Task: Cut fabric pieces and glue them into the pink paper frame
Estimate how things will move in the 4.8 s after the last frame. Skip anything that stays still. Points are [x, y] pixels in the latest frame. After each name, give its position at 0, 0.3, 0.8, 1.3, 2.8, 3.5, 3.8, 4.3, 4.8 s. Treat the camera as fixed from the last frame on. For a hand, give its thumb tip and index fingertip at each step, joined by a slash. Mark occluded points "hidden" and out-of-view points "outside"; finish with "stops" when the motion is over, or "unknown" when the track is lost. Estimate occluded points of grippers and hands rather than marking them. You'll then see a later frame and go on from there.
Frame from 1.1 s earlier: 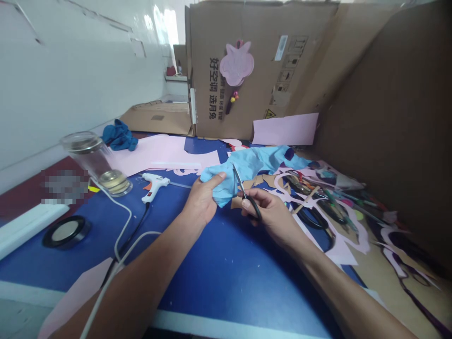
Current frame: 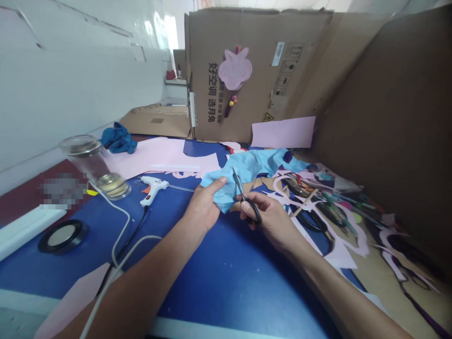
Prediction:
black-handled scissors: [245, 198] [245, 198] [244, 198] [244, 197] [254, 195] stops
small light blue fabric piece: [222, 189] [223, 189] [222, 189] [222, 188] [220, 180] [222, 182] stops
left hand: [229, 178]/[225, 174] [229, 178]/[227, 174] [229, 178]/[225, 174] [229, 179]/[225, 172] [223, 175]/[221, 161] [227, 178]/[226, 162] stops
right hand: [238, 206]/[236, 200] [237, 207]/[236, 199] [237, 207]/[236, 199] [238, 205]/[236, 199] [251, 197]/[247, 206] [252, 197]/[246, 206] [251, 197]/[246, 205] [250, 198]/[245, 203] [249, 196]/[244, 198]

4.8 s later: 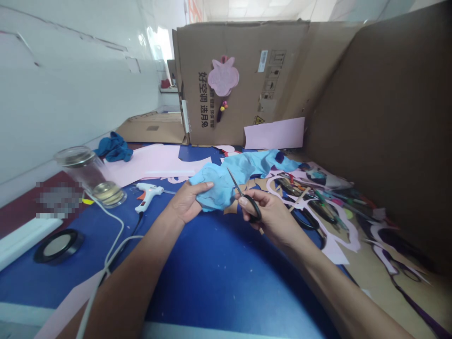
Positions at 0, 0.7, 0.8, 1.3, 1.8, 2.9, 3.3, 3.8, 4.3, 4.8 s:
black-handled scissors: [243, 196] [263, 192] [264, 191] [258, 195] [276, 179] [251, 191] [235, 203] [228, 210] stops
small light blue fabric piece: [215, 187] [223, 203] [225, 206] [233, 219] [248, 196] [214, 178] [201, 177] stops
left hand: [217, 184]/[218, 168] [225, 197]/[228, 188] [227, 201]/[232, 189] [237, 217]/[245, 192] [234, 194]/[230, 190] [213, 175]/[213, 177] [198, 168]/[200, 170] [202, 171]/[207, 172] stops
right hand: [237, 198]/[235, 200] [248, 192]/[255, 192] [249, 193]/[257, 191] [243, 206]/[254, 195] [258, 188]/[273, 183] [238, 199]/[239, 190] [220, 219]/[225, 206] [216, 226]/[218, 211] [218, 222]/[218, 212] [218, 221]/[218, 213]

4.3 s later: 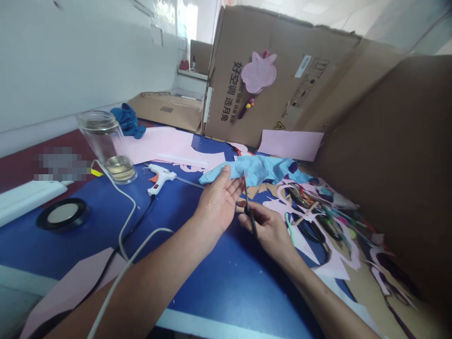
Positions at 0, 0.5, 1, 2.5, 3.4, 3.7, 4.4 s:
black-handled scissors: [248, 206] [248, 206] [248, 204] [252, 210] [252, 214] stops
right hand: [237, 218]/[236, 208] [237, 218]/[235, 209] [239, 215]/[235, 208] [246, 224]/[239, 217] stops

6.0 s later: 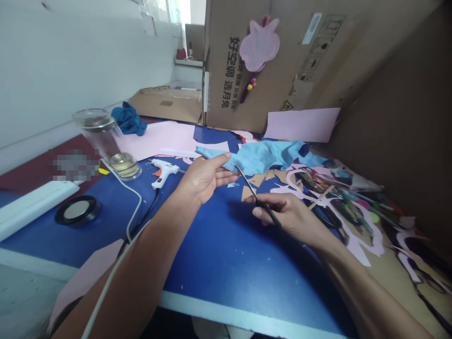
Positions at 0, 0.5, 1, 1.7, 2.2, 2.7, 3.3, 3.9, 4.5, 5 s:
black-handled scissors: [256, 199] [254, 197] [251, 198] [252, 196] [294, 166] [318, 162] [311, 178] [286, 193] [277, 193] [278, 193]
small light blue fabric piece: [221, 157] [217, 155] [219, 161] [226, 165] [238, 162] [268, 185] [280, 215] [244, 178] [235, 173] [237, 175]
left hand: [232, 154]/[235, 158] [221, 148]/[224, 152] [224, 150]/[229, 154] [232, 156]/[239, 159] [240, 160]/[247, 162] [275, 186]/[273, 181] [291, 207]/[285, 198] [253, 164]/[248, 159] [246, 156]/[242, 151] [251, 156]/[245, 152]
right hand: [250, 213]/[243, 203] [249, 213]/[242, 203] [243, 206]/[239, 197] [242, 202]/[239, 193] [269, 178]/[272, 168] [295, 175]/[298, 163] [297, 196]/[291, 181] [277, 207]/[270, 194] [272, 208]/[266, 201] [274, 206]/[266, 200]

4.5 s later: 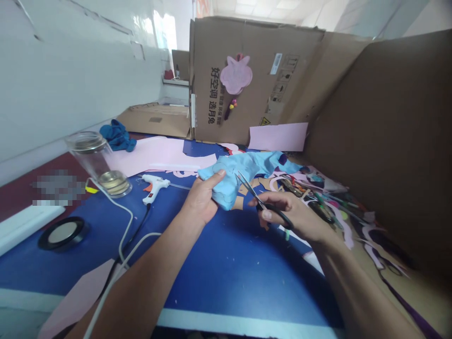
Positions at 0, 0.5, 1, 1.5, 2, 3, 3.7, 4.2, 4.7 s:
black-handled scissors: [259, 201] [260, 201] [259, 202] [255, 202] stops
left hand: [231, 170]/[227, 165] [234, 171]/[230, 166] [236, 173]/[232, 166] [235, 174]/[233, 169] [235, 174]/[229, 171] stops
right hand: [255, 215]/[251, 209] [257, 213]/[251, 208] [253, 218]/[249, 210] [250, 217]/[246, 209] [247, 217]/[243, 208] [245, 213]/[240, 206] stops

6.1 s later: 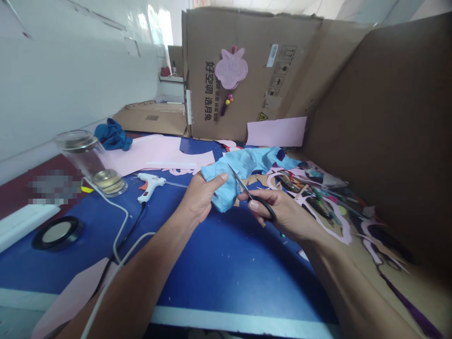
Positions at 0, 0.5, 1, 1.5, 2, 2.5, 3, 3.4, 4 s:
small light blue fabric piece: [222, 186] [221, 187] [219, 187] [219, 190] [220, 191] [220, 191] [219, 191] stops
left hand: [235, 174]/[229, 171] [231, 171]/[228, 169] [229, 170]/[226, 169] [230, 173]/[229, 174] [231, 176]/[230, 175] [232, 176]/[230, 175] [232, 174]/[228, 179] stops

